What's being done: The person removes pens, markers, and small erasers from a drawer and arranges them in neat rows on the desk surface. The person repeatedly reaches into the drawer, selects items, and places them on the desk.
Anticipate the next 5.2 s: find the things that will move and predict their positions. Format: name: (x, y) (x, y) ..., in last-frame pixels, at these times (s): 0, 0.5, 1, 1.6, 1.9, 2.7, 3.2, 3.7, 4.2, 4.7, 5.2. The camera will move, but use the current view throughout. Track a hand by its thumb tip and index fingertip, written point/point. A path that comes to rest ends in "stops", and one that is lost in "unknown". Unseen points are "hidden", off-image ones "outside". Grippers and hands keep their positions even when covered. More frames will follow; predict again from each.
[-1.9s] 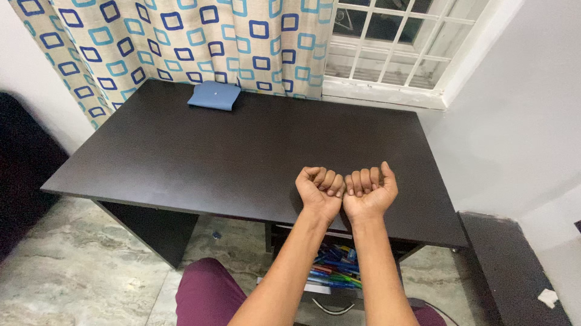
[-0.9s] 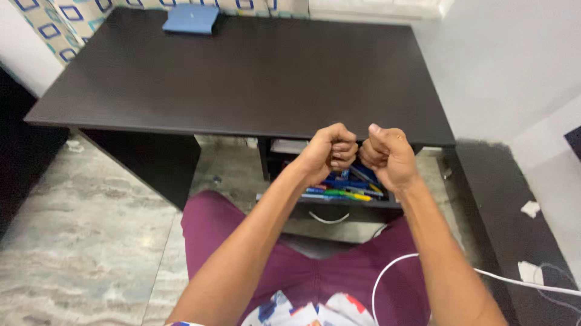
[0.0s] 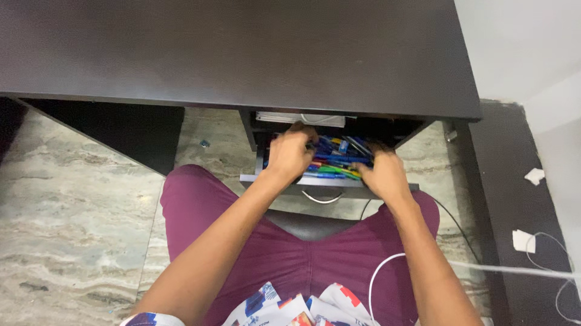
yellow and teal eraser: hidden hidden hidden hidden (302, 152) (322, 151) (360, 59) (362, 15) outside outside outside
blue and white eraser: hidden hidden hidden hidden (345, 151) (334, 155) (391, 67) (387, 17) outside outside outside
left hand: (312, 152)/(313, 138) (301, 148)/(300, 143) (305, 149)/(305, 142) (310, 164)/(302, 150) (308, 168)/(293, 143) (328, 164)/(325, 166) (376, 63)/(358, 69) (377, 4)/outside outside outside outside
right hand: (355, 165)/(369, 145) (356, 150)/(356, 144) (367, 118)/(385, 103) (350, 165)/(346, 150) (348, 165)/(343, 145) (341, 174)/(336, 155) (397, 73)/(402, 54) (397, 7)/outside outside outside outside

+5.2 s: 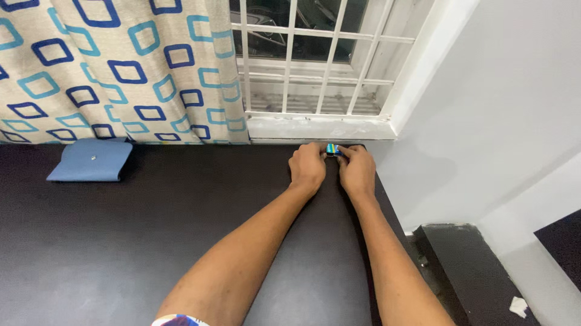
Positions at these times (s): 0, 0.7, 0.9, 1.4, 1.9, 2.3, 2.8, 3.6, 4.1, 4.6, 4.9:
blue pouch: (91, 160) (91, 160) (91, 160) (114, 155) (62, 151) (17, 159) stops
left hand: (324, 154)/(327, 146) (307, 176)/(307, 158) (217, 183)/(208, 163) (93, 180)/(75, 166) (35, 164)/(34, 148) outside (135, 227)/(138, 221) outside outside outside outside
right hand: (339, 157)/(340, 147) (326, 150)/(331, 151) (246, 176)/(251, 168) (96, 197)/(96, 161) (23, 205)/(1, 196) (3, 215)/outside (138, 223)/(137, 216) outside outside outside outside

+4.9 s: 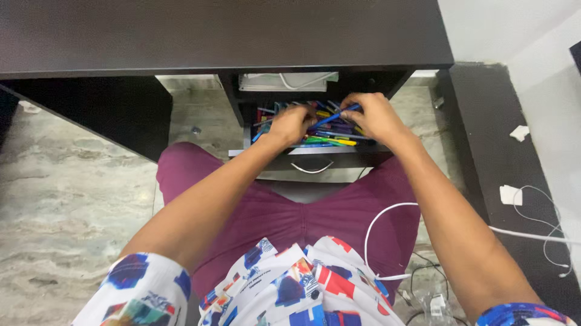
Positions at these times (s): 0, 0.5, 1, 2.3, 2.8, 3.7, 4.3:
solid blue pen: (332, 117) (353, 16) outside outside outside outside outside
left hand: (315, 120)/(313, 113) (318, 39)/(313, 63) outside/(347, 3) outside outside outside (322, 129)/(329, 122)
right hand: (345, 116)/(346, 108) (377, 10)/outside outside outside outside (304, 4)/(302, 7) (353, 129)/(344, 123)

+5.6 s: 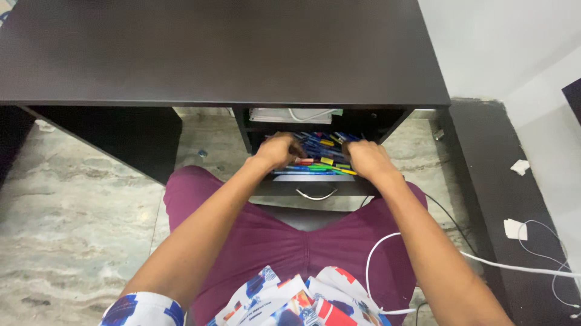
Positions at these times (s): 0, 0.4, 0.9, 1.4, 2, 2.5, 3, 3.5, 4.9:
peach pen: (305, 161) (310, 160) (312, 152) (321, 151) (320, 56) (311, 17) outside outside outside
pale pen with blue cap: hidden hidden hidden (334, 131) (326, 53) (320, 20) outside outside outside
left hand: (300, 162)/(303, 154) (313, 162)/(305, 156) (309, 156)/(308, 147) (333, 136)/(330, 132) (320, 27)/(319, 32) (304, 38)/outside outside outside outside
right hand: (355, 156)/(351, 154) (350, 155)/(345, 149) (348, 154)/(342, 147) (337, 144)/(334, 138) (325, 71)/(326, 63) (322, 34)/(318, 33) (315, 4)/(313, 7) outside outside

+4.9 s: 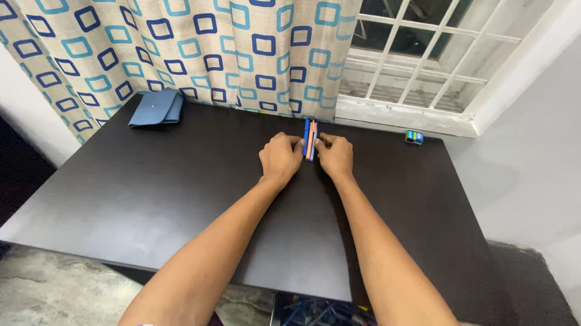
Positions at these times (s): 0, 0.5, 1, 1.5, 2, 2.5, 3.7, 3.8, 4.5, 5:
pen with yellow cap: hidden hidden hidden hidden hidden hidden outside outside outside (362, 257)
pale pen with blue cap: hidden hidden hidden hidden hidden hidden outside (360, 322) outside (458, 319)
left hand: (302, 141)/(299, 143) (326, 194)/(326, 188) (386, 292)/(382, 284) outside (340, 322)/(346, 303) (342, 322)/(350, 303) outside/(354, 319) outside/(354, 322) outside/(387, 318) (349, 235)/(360, 229)
right hand: (316, 141)/(322, 134) (333, 190)/(332, 185) (387, 287)/(382, 284) outside (388, 322)/(386, 306) (392, 324)/(384, 303) outside/(362, 316) outside/(363, 313) outside (463, 292)/(475, 269)

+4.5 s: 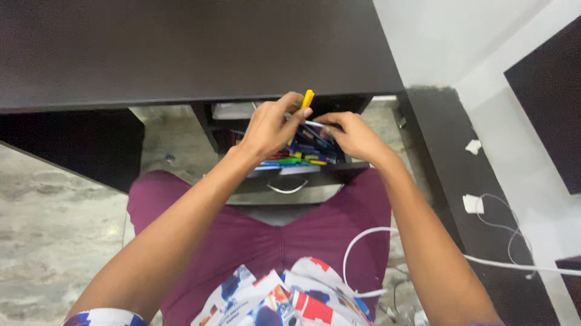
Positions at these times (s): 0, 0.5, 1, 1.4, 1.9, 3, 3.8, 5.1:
pen with yellow cap: (300, 115) (254, 17) outside outside outside outside outside hidden
pale pen with blue cap: (320, 126) (339, 47) (283, 31) (249, 1) outside outside outside hidden
left hand: (308, 110)/(303, 100) (255, 32)/(268, 30) (220, 4)/(218, 16) outside outside outside (300, 101)/(305, 99) (274, 150)/(281, 145)
right hand: (324, 131)/(317, 123) (350, 41)/(359, 18) (291, 8)/(293, 7) outside outside outside (305, 86)/(306, 101) (311, 152)/(300, 140)

